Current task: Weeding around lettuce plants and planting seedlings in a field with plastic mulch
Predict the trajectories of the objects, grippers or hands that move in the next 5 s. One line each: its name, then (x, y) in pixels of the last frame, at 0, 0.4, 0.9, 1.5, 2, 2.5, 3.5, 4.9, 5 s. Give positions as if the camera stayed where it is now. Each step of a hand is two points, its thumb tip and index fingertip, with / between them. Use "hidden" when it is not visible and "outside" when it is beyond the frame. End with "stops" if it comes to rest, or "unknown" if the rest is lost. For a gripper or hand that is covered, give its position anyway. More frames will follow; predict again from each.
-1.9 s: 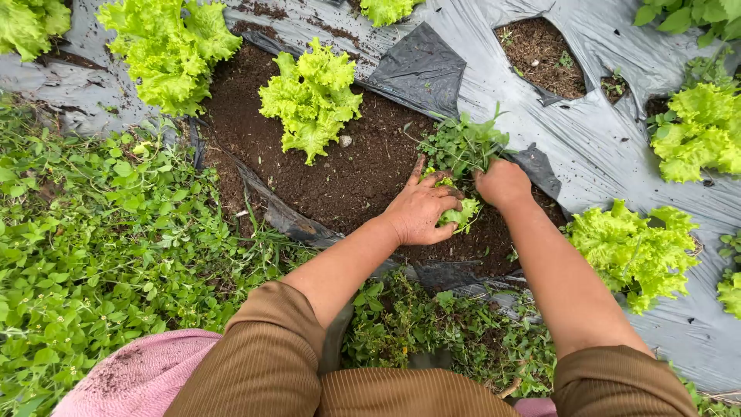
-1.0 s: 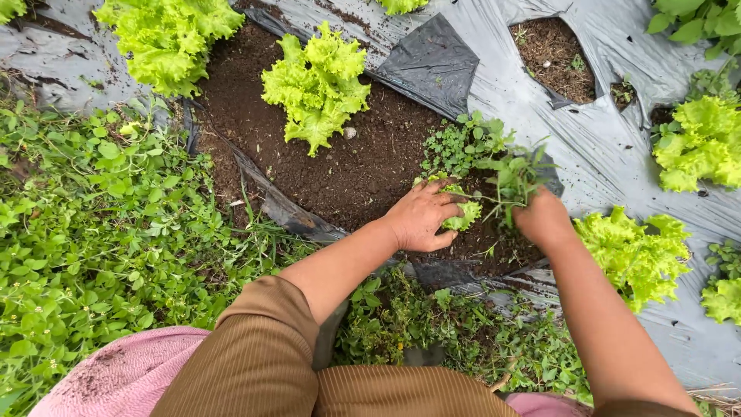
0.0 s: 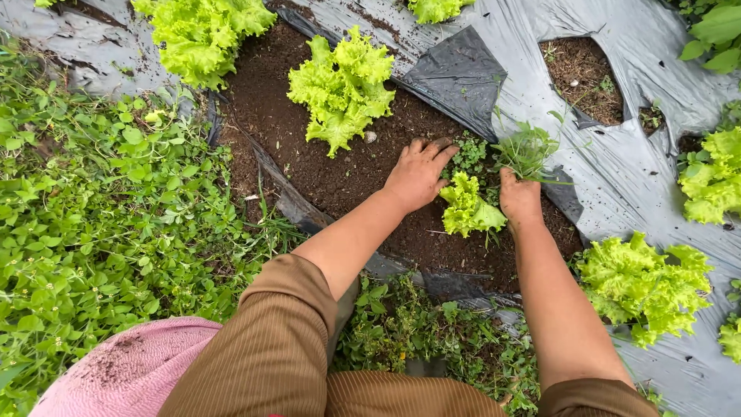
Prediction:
bunch of leafy weeds: (527, 151) (556, 183) (511, 205) (486, 246) (576, 204) (585, 211) (574, 188) (570, 198) (516, 189)
tuft of grass and small weeds: (468, 153) (488, 170) (444, 147) (432, 150) (421, 153) (472, 165) (452, 145) (440, 137) (449, 155)
left hand: (444, 183)/(455, 148) (465, 167)/(482, 159) (443, 149)/(443, 139) (468, 174)/(486, 175) (420, 162)/(419, 149) (446, 158)/(450, 152) (432, 154)/(429, 150) (411, 134)/(416, 126) (434, 154)/(426, 136)
right hand: (509, 192)/(507, 179) (538, 199)/(540, 208) (509, 244)/(490, 219) (494, 258)/(493, 241) (556, 228)/(571, 237) (554, 244)/(583, 248) (544, 223)/(553, 229) (541, 220)/(556, 220) (512, 215)/(522, 199)

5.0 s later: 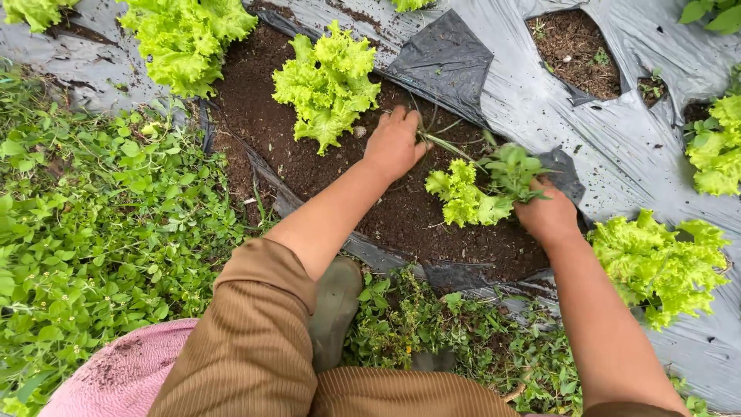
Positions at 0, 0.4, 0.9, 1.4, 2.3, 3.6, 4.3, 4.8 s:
bunch of leafy weeds: (513, 171) (570, 158) (491, 151) (535, 189) (454, 359) stops
tuft of grass and small weeds: (438, 141) (417, 114) (434, 138) (435, 144) hidden hidden hidden hidden
left hand: (426, 143)/(417, 125) (415, 123)/(406, 113) (419, 144)/(421, 130) (423, 144)/(425, 135) (455, 303)/(450, 297) (471, 259)/(478, 244) (426, 199)/(429, 183) (436, 199)/(446, 174)
right hand: (512, 198)/(523, 182) (528, 187)/(553, 201) (499, 174)/(504, 166) (524, 225)/(546, 216) (483, 313)/(473, 297) (437, 166)/(440, 155) (487, 240)/(489, 218) (460, 205)/(467, 179)

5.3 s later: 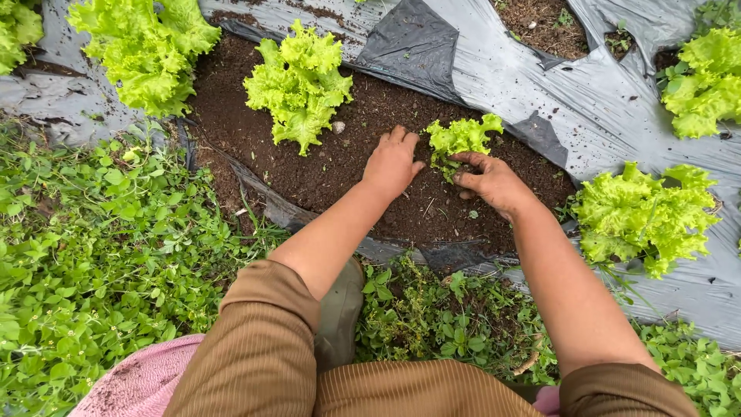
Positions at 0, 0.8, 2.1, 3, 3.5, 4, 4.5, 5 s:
left hand: (418, 163)/(414, 141) (489, 238)/(502, 222) (504, 330)/(521, 319) (465, 255)/(503, 255) (464, 256)/(501, 255) (469, 260)/(501, 256) stops
right hand: (453, 180)/(453, 160) (559, 224)/(568, 215) (570, 288)/(573, 281) (594, 274)/(596, 285) (545, 318)/(510, 294) (532, 321)/(563, 302) (542, 344)/(568, 311) (619, 246)/(628, 253)

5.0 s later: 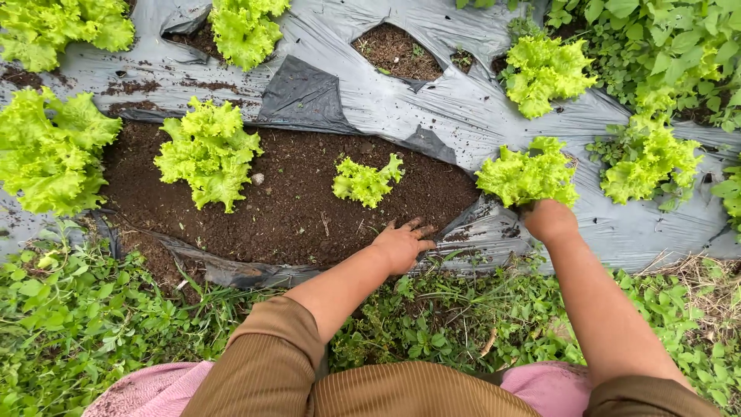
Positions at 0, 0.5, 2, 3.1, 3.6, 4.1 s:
left hand: (415, 263)/(434, 246) (414, 262)/(435, 244) (353, 139)/(378, 96) (374, 122)/(380, 100) (544, 166)/(539, 150) (642, 177)/(636, 168)
right hand: (524, 213)/(535, 216) (507, 202)/(514, 209) (619, 240)/(631, 226) (655, 256)/(657, 243) (628, 184)/(631, 193) (640, 183)/(642, 186)

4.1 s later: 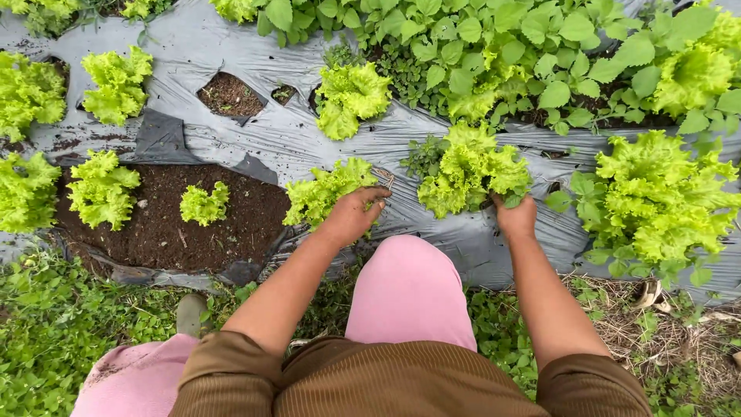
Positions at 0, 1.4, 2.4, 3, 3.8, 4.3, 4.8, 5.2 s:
dark round-leaved weed clump: (424, 156) (424, 156) (424, 160) (441, 167) (448, 199) (412, 189) hidden hidden
left hand: (382, 198)/(390, 188) (417, 199)/(422, 179) (420, 228)/(425, 207) (416, 228)/(421, 208) (414, 227)/(418, 211) (368, 218)/(376, 201) (327, 208)/(340, 194) (328, 206)/(341, 191)
right hand: (494, 195)/(506, 197) (467, 208)/(476, 207) (429, 182)/(445, 190) (460, 189)/(464, 187) (467, 209)/(472, 196) (426, 192)/(421, 181) (387, 239)/(379, 230) (365, 217)/(364, 211)

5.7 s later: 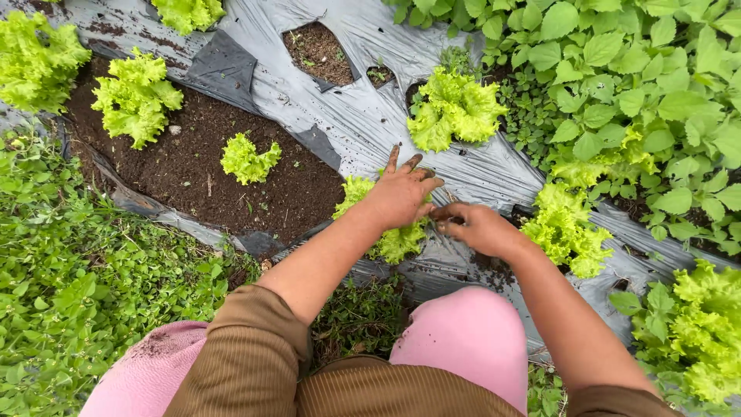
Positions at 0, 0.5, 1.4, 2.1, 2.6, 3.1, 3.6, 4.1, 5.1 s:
small frilly weed clump: (456, 59) (456, 59) (456, 59) (456, 59) (466, 61) (470, 37) (437, 77) (420, 115) (409, 94)
left hand: (433, 207)/(440, 182) (479, 128)/(502, 107) (465, 147)/(469, 125) (473, 130)/(468, 106) (468, 143)/(471, 112) (468, 147)/(478, 111) (475, 148)/(480, 116) (482, 162)/(482, 138) (474, 167)/(484, 139)
right hand: (439, 226)/(437, 221) (515, 129)/(504, 117) (510, 105)/(520, 86) (460, 66)/(474, 44) (475, 60)/(489, 63) (470, 47)/(491, 31) (443, 88)/(456, 92) (420, 127)/(435, 118) (413, 106)/(423, 101)

